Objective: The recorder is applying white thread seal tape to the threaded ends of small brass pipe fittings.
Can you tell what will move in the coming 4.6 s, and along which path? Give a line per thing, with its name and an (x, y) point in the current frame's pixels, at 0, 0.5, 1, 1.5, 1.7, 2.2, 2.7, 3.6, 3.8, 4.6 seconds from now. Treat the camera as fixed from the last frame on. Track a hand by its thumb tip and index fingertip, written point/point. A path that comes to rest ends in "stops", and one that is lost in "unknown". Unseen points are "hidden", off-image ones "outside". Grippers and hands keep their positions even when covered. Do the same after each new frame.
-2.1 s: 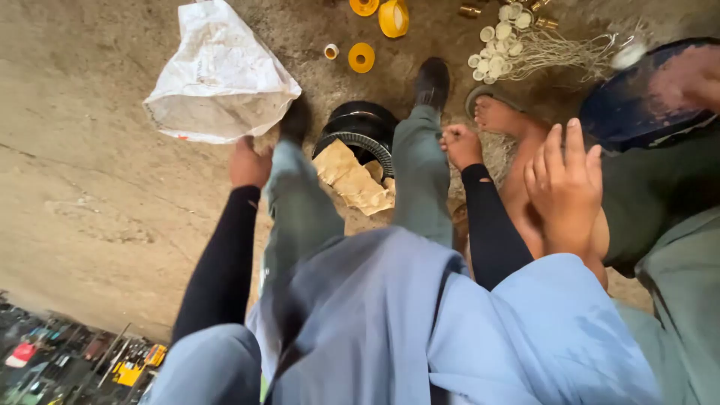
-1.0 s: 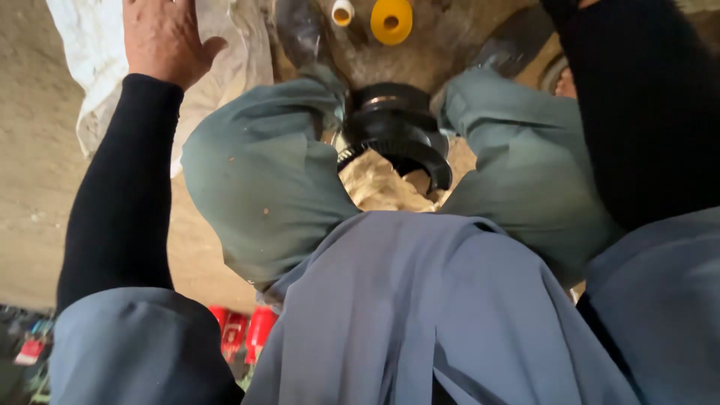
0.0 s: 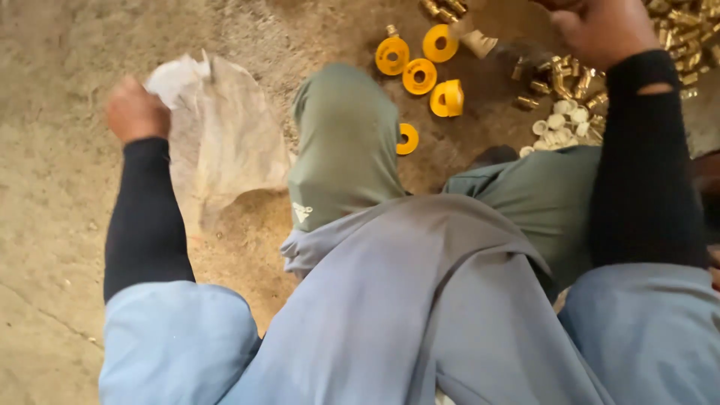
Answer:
white woven sack: (219, 135) (175, 76) (179, 79) (190, 72) (175, 74) (200, 117) (201, 116) (201, 122) (197, 124) (206, 122)
torn cardboard box: hidden (339, 5) (339, 5) (339, 5) outside outside outside outside outside hidden
left hand: (146, 94)/(135, 90) (153, 9)/(154, 2) (135, 11)/(136, 12) (137, 1)/(139, 9) (149, 43)/(142, 32) (230, 125)/(221, 117) (240, 139)/(234, 132) (254, 144)/(246, 142) (254, 145)/(246, 143) (228, 138)/(222, 132)
right hand: (554, 15)/(568, 10) (555, 21)/(554, 8) (478, 21)/outside outside outside outside outside (389, 24)/(390, 17) (401, 26)/(403, 20) unknown

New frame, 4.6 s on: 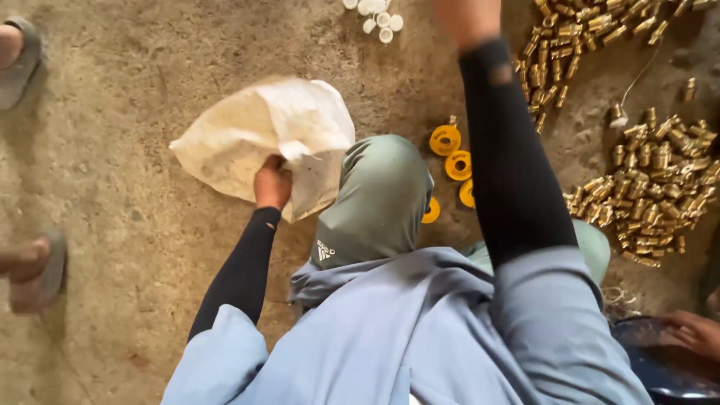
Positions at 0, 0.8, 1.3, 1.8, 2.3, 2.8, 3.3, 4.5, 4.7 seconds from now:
white woven sack: (268, 141) (291, 91) (310, 76) (284, 69) (304, 79) stops
white thread seal tape roll: (399, 187) (399, 187) (399, 187) (399, 187) (420, 191) (424, 186) (574, 142) (692, 182) (711, 174)
brass pipe fitting: (452, 120) (452, 120) (452, 120) (452, 120) (452, 120) (452, 120) (474, 109) (677, 184) (686, 179)
left hand: (284, 164)/(280, 156) (309, 117)/(291, 107) (352, 130)/(341, 118) (332, 141)/(323, 134) (377, 157)/(374, 150) (446, 121)/(455, 118) (471, 116)/(476, 104) (683, 187)/(706, 159) (688, 182)/(710, 159)

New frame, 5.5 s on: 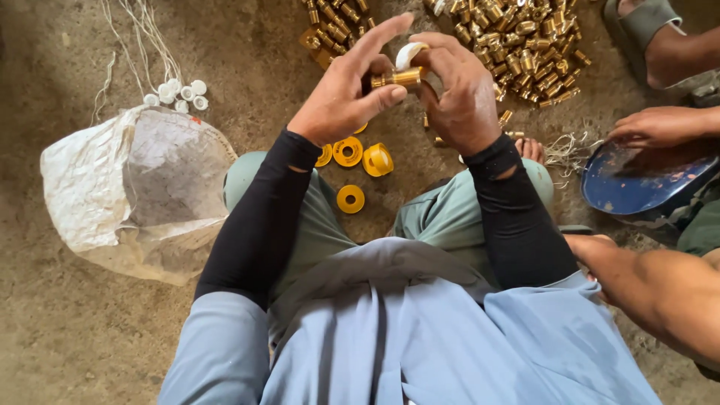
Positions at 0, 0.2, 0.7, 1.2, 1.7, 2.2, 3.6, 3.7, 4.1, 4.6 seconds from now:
white thread seal tape roll: (412, 55) (415, 51) (479, 74) (464, 46) (398, 158) (460, 130) (466, 73) (460, 96) (484, 105) (473, 84)
brass pipe fitting: (397, 79) (391, 72) (416, 103) (417, 114) (401, 113) (405, 104) (287, 97) (229, 126) (177, 181) (177, 181)
left hand: (404, 91)/(406, 43) (398, 87)/(409, 49) (420, 120)/(420, 84) (433, 114)/(414, 89) (418, 103)/(400, 93) (421, 100)/(399, 95) (288, 106)/(280, 94) (241, 128)/(225, 129) (308, 122)/(296, 102) (328, 101)/(323, 96)
right hand: (415, 77)/(416, 54) (403, 86)/(407, 70) (482, 101)/(464, 70) (486, 104)/(477, 70) (421, 148)/(418, 139) (462, 157)/(472, 113) (475, 75)/(474, 85) (471, 104)/(468, 104) (485, 119)/(484, 114) (476, 93)/(479, 88)

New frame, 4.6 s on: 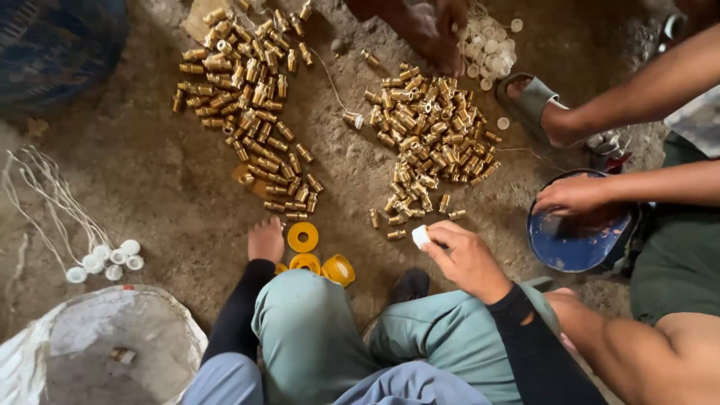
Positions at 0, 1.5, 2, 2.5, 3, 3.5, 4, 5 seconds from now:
white thread seal tape roll: (422, 236) (457, 348) (493, 327) (446, 309) (441, 343) (460, 282) (459, 248) (444, 215)
brass pipe fitting: hidden (412, 293) (440, 313) (442, 304) (436, 324) (456, 332) (284, 358) (130, 382)
left hand: (281, 229)/(275, 225) (433, 313)/(431, 289) (447, 326)/(442, 307) (443, 326)/(434, 318) (438, 314)/(427, 305) (455, 339)/(463, 308) unknown
right hand: (427, 243)/(428, 235) (457, 345)/(445, 326) (501, 346)/(486, 316) (450, 309)/(453, 288) (451, 351)/(439, 329) (466, 295)/(460, 280) (463, 252)/(459, 251) (447, 225)/(442, 220)

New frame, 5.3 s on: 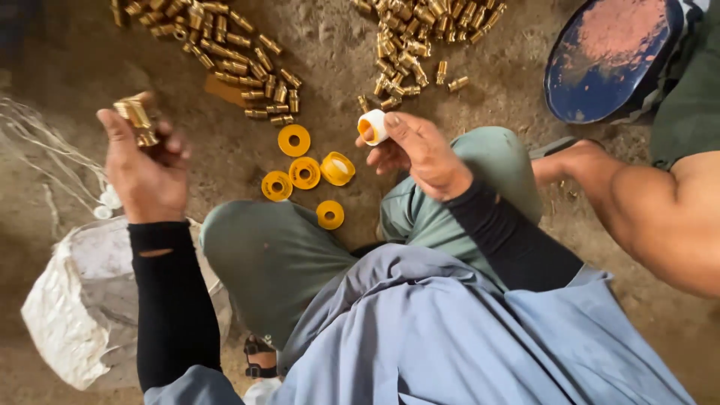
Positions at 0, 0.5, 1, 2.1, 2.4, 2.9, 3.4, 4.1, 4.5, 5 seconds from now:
white woven sack: (101, 301) (101, 301) (101, 301) (101, 301) (101, 301) (101, 301) (101, 301) (157, 260) (143, 248) (143, 248)
white thread seal tape roll: (374, 127) (412, 202) (443, 239) (430, 230) (430, 252) (398, 199) (394, 147) (367, 134) (380, 125) (376, 116)
brass pipe fitting: (137, 121) (410, 252) (408, 256) (401, 262) (389, 253) (396, 256) (160, 224) (210, 284) hidden hidden
brass pipe fitting: (255, 114) (255, 114) (255, 114) (255, 114) (255, 114) (255, 114) (255, 114) (255, 114) (230, 120) (181, 131)
left hand: (118, 114)/(147, 106) (411, 252)/(413, 198) (401, 249)/(399, 222) (397, 240)/(382, 231) (389, 232)/(371, 221) (405, 253)/(402, 229) (173, 217)/(166, 219) (267, 214)/(262, 216) (259, 115)/(256, 104) (179, 137)/(195, 126)
right hand: (388, 123)/(368, 129) (418, 219)/(408, 207) (459, 246)/(432, 232) (445, 245)/(414, 219) (433, 257)/(410, 244) (405, 210)/(401, 202) (395, 157)/(396, 156) (366, 145)/(368, 141) (379, 136)/(380, 126) (391, 125)/(373, 126)

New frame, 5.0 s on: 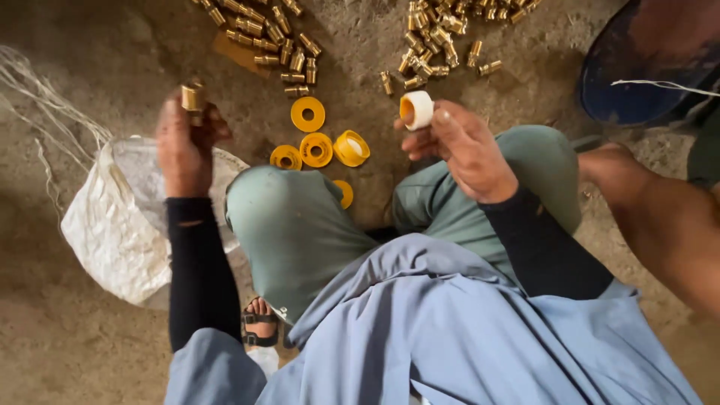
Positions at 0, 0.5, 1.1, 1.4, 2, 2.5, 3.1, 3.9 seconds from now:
white thread seal tape roll: (416, 110) (460, 205) (504, 249) (474, 261) (439, 283) (483, 235) (454, 229) (450, 157)
brass pipe fitting: (192, 101) (450, 236) (454, 281) (421, 253) (409, 222) (457, 265) (441, 274) hidden
left hand: (192, 109)/(209, 97) (454, 253)/(464, 216) (457, 289)/(461, 270) (433, 260)/(428, 246) (408, 224)/(401, 215) (445, 267)/(445, 257) (451, 283)/(445, 264) (201, 175)/(181, 178)
right hand: (433, 123)/(411, 121) (462, 225)/(461, 217) (521, 256)/(487, 236) (476, 277)/(460, 268) (452, 287)/(428, 282) (491, 259)/(470, 242) (454, 255)/(445, 237) (446, 170)/(453, 157)

